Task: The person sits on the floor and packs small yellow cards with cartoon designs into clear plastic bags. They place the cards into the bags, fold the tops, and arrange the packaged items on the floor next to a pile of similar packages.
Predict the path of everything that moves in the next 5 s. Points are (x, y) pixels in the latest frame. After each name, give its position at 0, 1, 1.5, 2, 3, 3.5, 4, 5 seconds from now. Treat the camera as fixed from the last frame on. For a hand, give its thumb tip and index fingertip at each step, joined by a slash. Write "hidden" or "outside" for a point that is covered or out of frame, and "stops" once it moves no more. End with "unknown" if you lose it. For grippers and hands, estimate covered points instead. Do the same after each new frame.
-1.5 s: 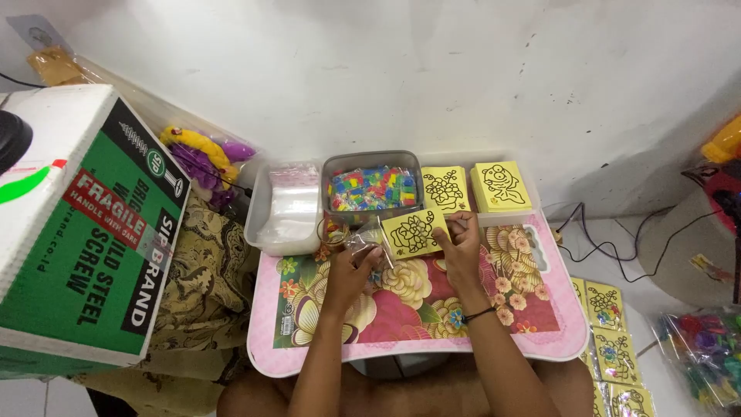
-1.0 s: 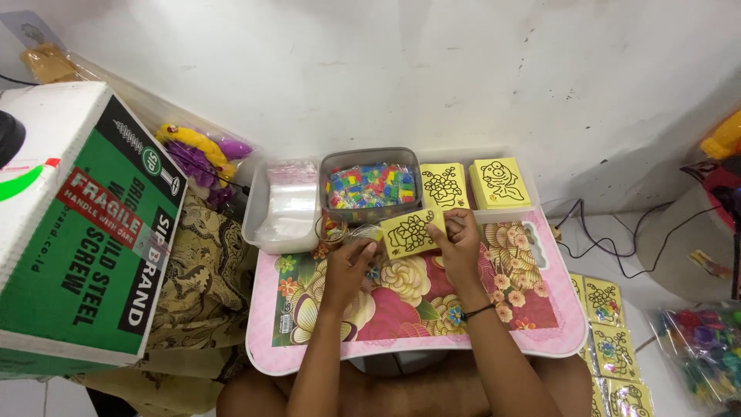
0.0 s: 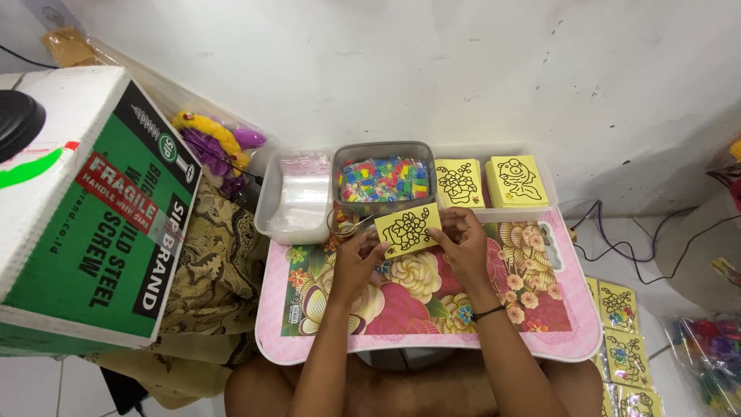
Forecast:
yellow card with flower drawing: (409, 231) (400, 230) (394, 234) stops
clear plastic bag: (370, 236) (384, 233) (394, 233) (405, 235) stops
left hand: (389, 244)/(389, 239) (390, 246)/(387, 230) (392, 247)/(388, 245) (377, 239)/(380, 261) (384, 240)/(387, 247) (380, 241)/(386, 243) stops
right hand: (430, 230)/(442, 212) (427, 232)/(433, 221) (423, 234)/(424, 223) (428, 235)/(427, 228) (438, 227)/(430, 218) (452, 222)/(443, 214) (450, 219)/(440, 219) (453, 224)/(447, 222)

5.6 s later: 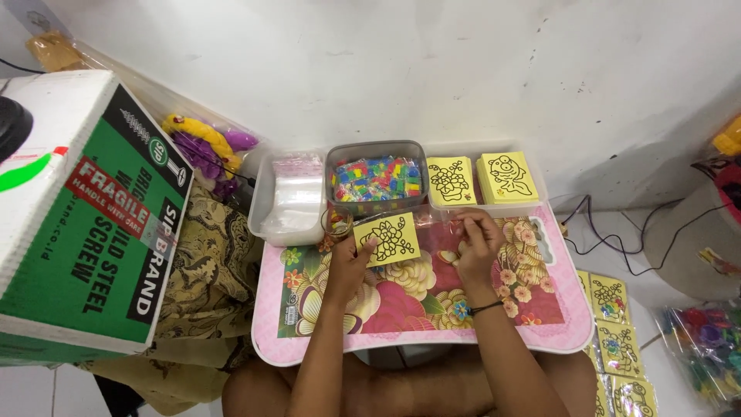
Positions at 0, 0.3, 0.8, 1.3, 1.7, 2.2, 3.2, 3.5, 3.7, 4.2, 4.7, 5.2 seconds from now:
yellow card with flower drawing: (387, 240) (388, 240) (387, 240) (387, 239) (386, 237) (386, 242) (409, 257) (413, 267) (418, 267) (420, 267) (419, 276) (412, 275)
clear plastic bag: (405, 236) (406, 236) (401, 238) (400, 236) (401, 235) (403, 239) (425, 254) (429, 265) (433, 265) (434, 265) (435, 272) (428, 272)
small packet of multicolored sand: hidden hidden hidden hidden (390, 171) (447, 197) (416, 248) (417, 255) (419, 250) (421, 248) (417, 256) (413, 257)
left hand: (372, 240)/(379, 242) (372, 241)/(378, 237) (370, 239)/(378, 235) (370, 238)/(377, 241) (370, 238)/(377, 241) (372, 241)/(377, 236) (398, 258)/(392, 276) (399, 260)/(392, 279) (409, 265)/(393, 285) (408, 265)/(388, 284) (414, 270)/(389, 285) (406, 267)/(399, 277)
right hand: (468, 219)/(459, 220) (479, 214)/(469, 212) (415, 179)/(410, 179) (393, 190)/(391, 190) (395, 187)/(398, 183) (462, 194)/(461, 182) (437, 246)/(451, 231) (435, 247)/(440, 225) (435, 256)/(439, 255) (437, 253)/(443, 256) (428, 260)/(441, 261) (424, 259)/(426, 250)

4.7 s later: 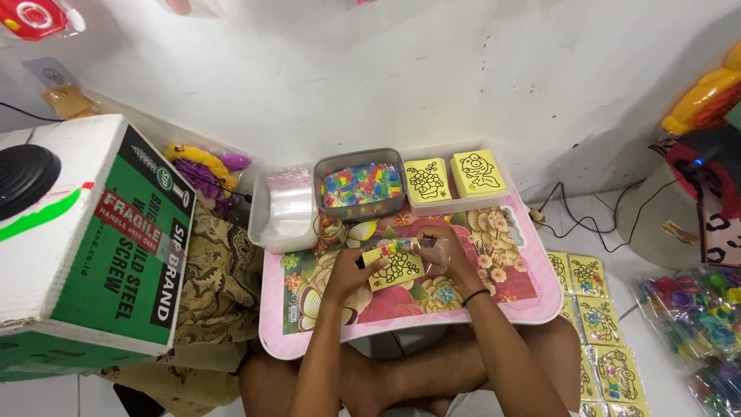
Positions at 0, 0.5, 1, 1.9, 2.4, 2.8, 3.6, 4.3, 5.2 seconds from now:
yellow card with flower drawing: (394, 265) (389, 265) (382, 261) stops
clear plastic bag: (408, 261) (402, 262) (395, 257) stops
small packet of multicolored sand: (393, 249) (388, 250) (382, 244) (376, 245) (374, 245) stops
left hand: (388, 260)/(368, 275) (382, 259)/(378, 268) (373, 254)/(366, 267) (369, 256)/(368, 261) (367, 252)/(367, 243) (369, 253)/(371, 254) (367, 254)/(371, 254) (366, 251)/(370, 252) (364, 248)/(369, 250)
right hand: (402, 251)/(414, 251) (398, 251)/(400, 243) (393, 246)/(394, 246) (387, 245)/(387, 242) (388, 246)/(386, 242) (388, 243)/(389, 241) (387, 244)/(387, 239) (388, 243)/(388, 239) (394, 234)/(391, 232)

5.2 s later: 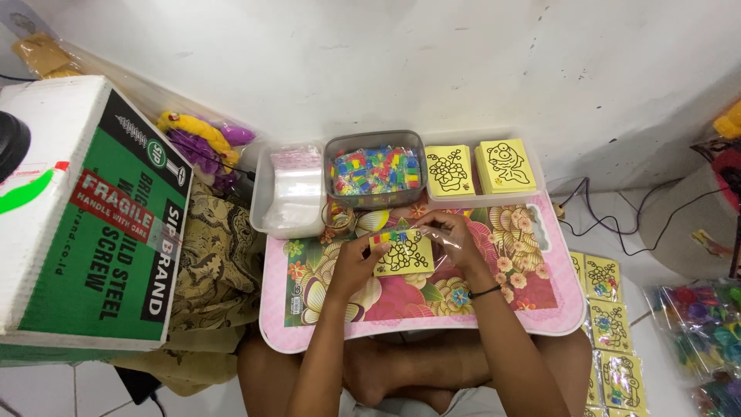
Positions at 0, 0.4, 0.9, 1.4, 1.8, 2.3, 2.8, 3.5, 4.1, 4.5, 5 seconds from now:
clear plastic bag: (416, 250) (413, 244) (404, 250) (395, 255) (400, 254) (410, 247) (417, 244) stops
small packet of multicolored sand: (390, 237) (383, 234) (371, 238) (375, 237) stops
thin wooden stick: hidden hidden hidden hidden hidden (352, 219) (466, 208) (439, 230) (439, 231) (440, 232) hidden
left hand: (385, 245)/(389, 246) (382, 243)/(386, 242) (376, 243)/(383, 244) (377, 243)/(373, 265) (377, 243)/(380, 251) (381, 244)/(384, 248) stops
right hand: (418, 230)/(415, 227) (458, 210)/(448, 215) (372, 229)/(350, 219) (358, 236)/(342, 217) (362, 224)/(349, 217) (359, 205)/(354, 204) (476, 194)/(482, 202) (452, 228)/(449, 220) (452, 227)/(450, 222) (452, 230)/(451, 224) (450, 232)/(449, 227)

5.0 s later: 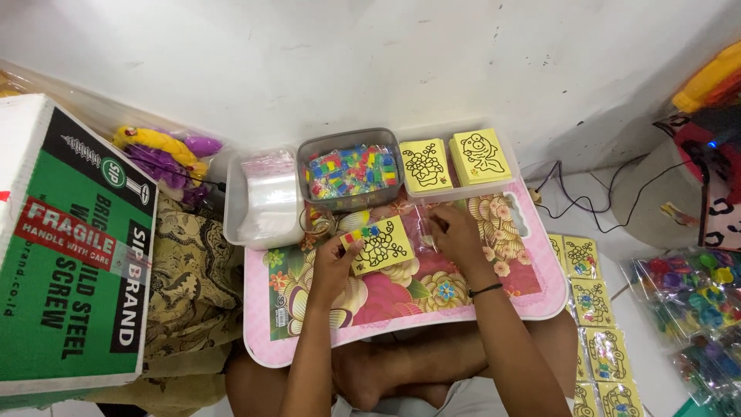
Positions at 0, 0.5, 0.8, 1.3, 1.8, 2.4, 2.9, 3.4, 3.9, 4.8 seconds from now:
yellow card with flower drawing: (381, 244) (380, 247) (378, 244) (374, 241) (374, 242) (385, 250) (394, 252) (391, 243) stops
clear plastic bag: (396, 240) (394, 242) (392, 239) (390, 237) (391, 237) (401, 245) (408, 249) (404, 240) stops
small packet of multicolored sand: (360, 235) (360, 236) (357, 235) (353, 232) (354, 233) (368, 238) (383, 239) (379, 232) (378, 234) (385, 233)
left hand: (362, 240)/(365, 242) (362, 242)/(365, 245) (359, 240)/(364, 242) (353, 238)/(357, 241) (354, 241)/(358, 243) (367, 243)/(371, 247) (382, 256)/(382, 240) (381, 247)/(378, 234) stops
right hand: (429, 225)/(428, 220) (426, 228)/(425, 226) (428, 225)/(422, 220) (429, 218)/(426, 214) (430, 221)/(424, 214) (419, 236)/(419, 226) (408, 252)/(405, 245) (415, 236)/(413, 231) (409, 238)/(407, 240) (414, 237)/(404, 232)

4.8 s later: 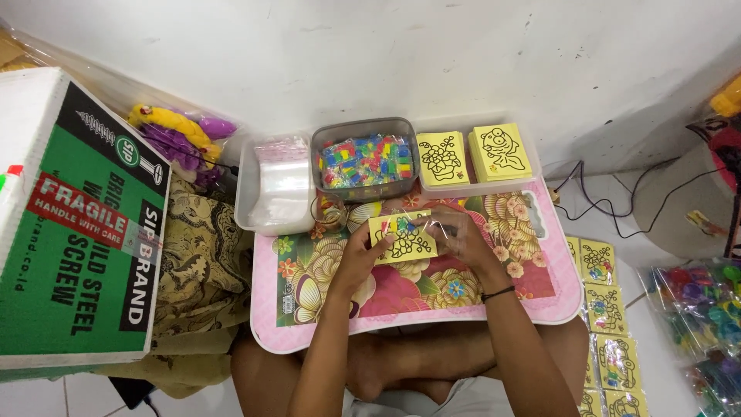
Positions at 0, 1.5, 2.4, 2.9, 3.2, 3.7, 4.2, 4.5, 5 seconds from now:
yellow card with flower drawing: (403, 237) (396, 230) (397, 228) (398, 230) (398, 230) (396, 229) (393, 225) (407, 223) (420, 232)
clear plastic bag: (415, 235) (409, 227) (409, 226) (410, 226) (410, 226) (409, 226) (409, 221) (410, 222) (420, 229)
small packet of multicolored sand: (397, 225) (386, 223) (386, 222) (386, 223) (387, 224) (386, 225) (381, 222) (394, 222) (416, 237)
left hand: (392, 237)/(389, 222) (385, 232)/(385, 221) (383, 233)/(383, 220) (385, 233)/(384, 221) (385, 234)/(383, 220) (387, 233)/(385, 219) (383, 230)/(380, 219) (396, 231)/(388, 223) (403, 225)/(400, 211)
right hand: (427, 231)/(416, 226) (425, 235)/(411, 228) (440, 218)/(416, 224) (439, 220)/(419, 225) (431, 218)/(412, 221) (446, 214)/(422, 217) (470, 205)/(459, 226) (424, 230)/(428, 233) (436, 217)/(434, 208)

